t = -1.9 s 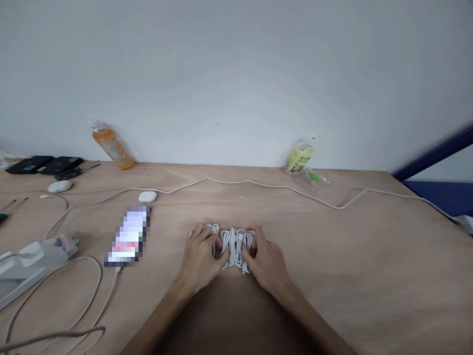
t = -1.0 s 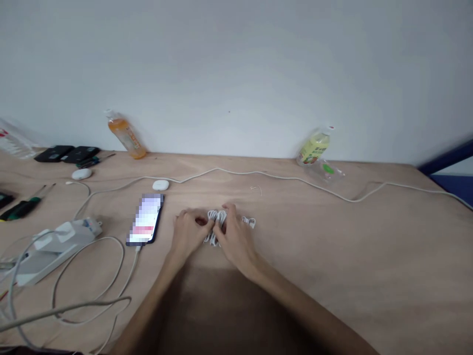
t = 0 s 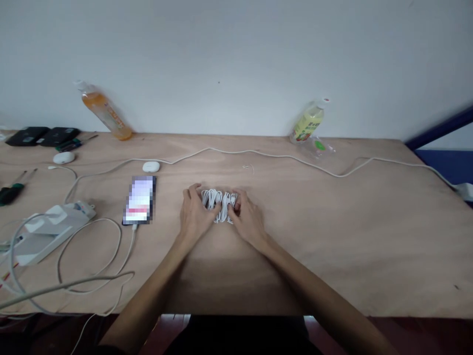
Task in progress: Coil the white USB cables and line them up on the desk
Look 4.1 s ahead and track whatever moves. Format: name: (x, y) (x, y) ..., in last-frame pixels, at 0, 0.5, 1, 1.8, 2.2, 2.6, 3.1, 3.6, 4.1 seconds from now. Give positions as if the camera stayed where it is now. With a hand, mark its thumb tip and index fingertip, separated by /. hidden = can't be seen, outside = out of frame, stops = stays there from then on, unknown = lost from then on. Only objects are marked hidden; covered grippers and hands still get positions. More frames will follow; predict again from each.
coiled white USB cable: (233, 206) (228, 203) (226, 204) (229, 204) (231, 202) (254, 194) stops
coiled white USB cable: (205, 199) (202, 197) (200, 195) (200, 194) (195, 191) (195, 203) stops
coiled white USB cable: (219, 204) (215, 200) (213, 200) (213, 200) (211, 198) (212, 204) stops
coiled white USB cable: (225, 207) (222, 205) stops
left hand: (216, 203)/(201, 185) (212, 203)/(199, 187) (216, 201)/(196, 187) (218, 204)/(196, 184) (226, 202)/(201, 179) (257, 199)/(253, 192) stops
right hand: (230, 205)/(229, 192) (225, 208)/(224, 190) (228, 211)/(224, 192) (226, 210)/(226, 194) (230, 208)/(229, 194) (252, 201)/(259, 189) (257, 206)/(261, 193) (255, 201)/(255, 200) (256, 201)/(252, 202)

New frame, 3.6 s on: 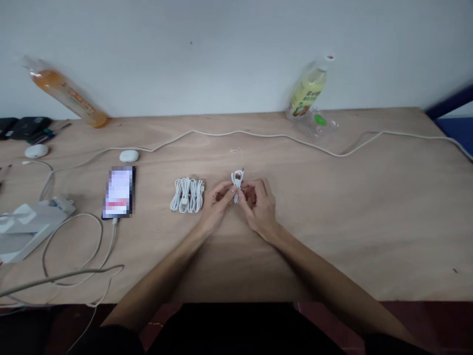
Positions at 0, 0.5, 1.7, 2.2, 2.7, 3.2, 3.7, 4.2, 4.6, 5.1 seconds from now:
coiled white USB cable: (237, 184) (237, 185) (233, 189) (231, 186) (230, 186) (230, 185) (232, 186) (232, 185) (229, 186) (229, 191)
left hand: (237, 188)/(239, 184) (237, 186)/(239, 182) (235, 186)/(237, 186) (234, 185)/(232, 181) (233, 184)/(233, 181) (234, 184)/(233, 183) (236, 185)/(233, 185) (233, 188)/(230, 183) (234, 184)/(228, 183) (233, 186)/(225, 189)
right hand: (239, 190)/(239, 189) (241, 189)/(237, 191) (237, 188)/(235, 194) (237, 184)/(234, 191) (234, 189)/(234, 192) (233, 191)/(235, 191) (231, 190)/(237, 193) (229, 189)/(236, 193) (229, 191)/(235, 190) (233, 193)/(232, 192)

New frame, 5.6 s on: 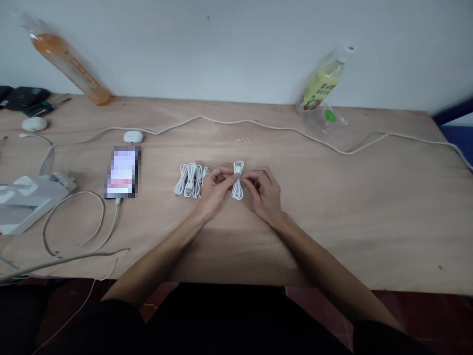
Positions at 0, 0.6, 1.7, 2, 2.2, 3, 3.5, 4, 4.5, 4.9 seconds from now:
coiled white USB cable: (238, 179) (240, 176) (241, 176) (241, 176) (240, 177) (235, 178) (233, 179) (232, 179) (216, 170) (216, 172)
left hand: (244, 174)/(234, 176) (245, 174)/(239, 171) (246, 174)/(242, 171) (243, 172)/(242, 170) (244, 173)/(242, 174) (240, 168)/(242, 179) (234, 160)/(242, 189) (226, 156)/(242, 188) (246, 170)/(238, 175) (247, 172)/(237, 178)
right hand: (243, 178)/(240, 182) (244, 176)/(243, 182) (243, 173)/(245, 183) (241, 174)/(244, 185) (238, 177)/(243, 185) (237, 184)/(233, 189) (237, 185)/(230, 189) (239, 185)/(234, 190) (242, 173)/(245, 181) (239, 177)/(245, 184)

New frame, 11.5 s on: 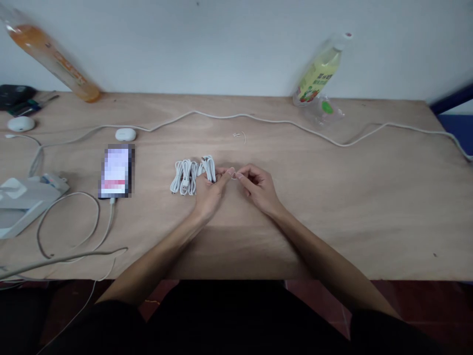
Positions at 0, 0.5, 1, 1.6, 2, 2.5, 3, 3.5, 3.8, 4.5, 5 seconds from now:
coiled white USB cable: (209, 169) (207, 168) (209, 168) (213, 169) (218, 169) (237, 181) (239, 182) (230, 194) (229, 193) (232, 204) (231, 206)
thin white twist tie: (235, 177) (235, 175) (235, 174) (237, 169) (247, 179) hidden hidden hidden hidden hidden hidden
left hand: (239, 165)/(231, 178) (239, 165)/(229, 176) (239, 163)/(231, 175) (241, 168)/(232, 173) (235, 165)/(231, 168) (239, 169)/(248, 171) (238, 172)/(232, 151) (231, 181)/(243, 178) (230, 177)/(239, 166) (229, 185)/(242, 187) (233, 188)/(235, 190)
right hand: (233, 172)/(236, 181) (235, 172)/(235, 180) (239, 168)/(236, 178) (239, 166)/(240, 176) (249, 179)/(255, 187) (255, 172)/(250, 178) (249, 172)/(256, 182) (237, 186)/(244, 193) (234, 184)/(236, 191) (237, 188)/(231, 193) (233, 189)/(238, 201)

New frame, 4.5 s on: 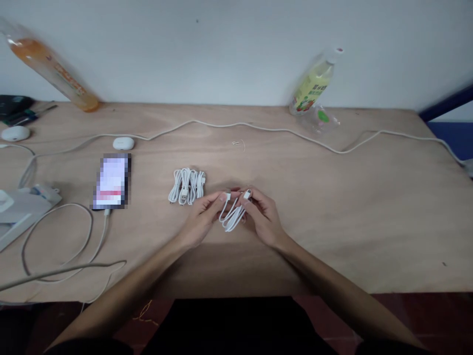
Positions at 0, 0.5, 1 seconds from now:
right hand: (238, 197)/(232, 202) (234, 198)/(240, 211) (237, 193)/(239, 208)

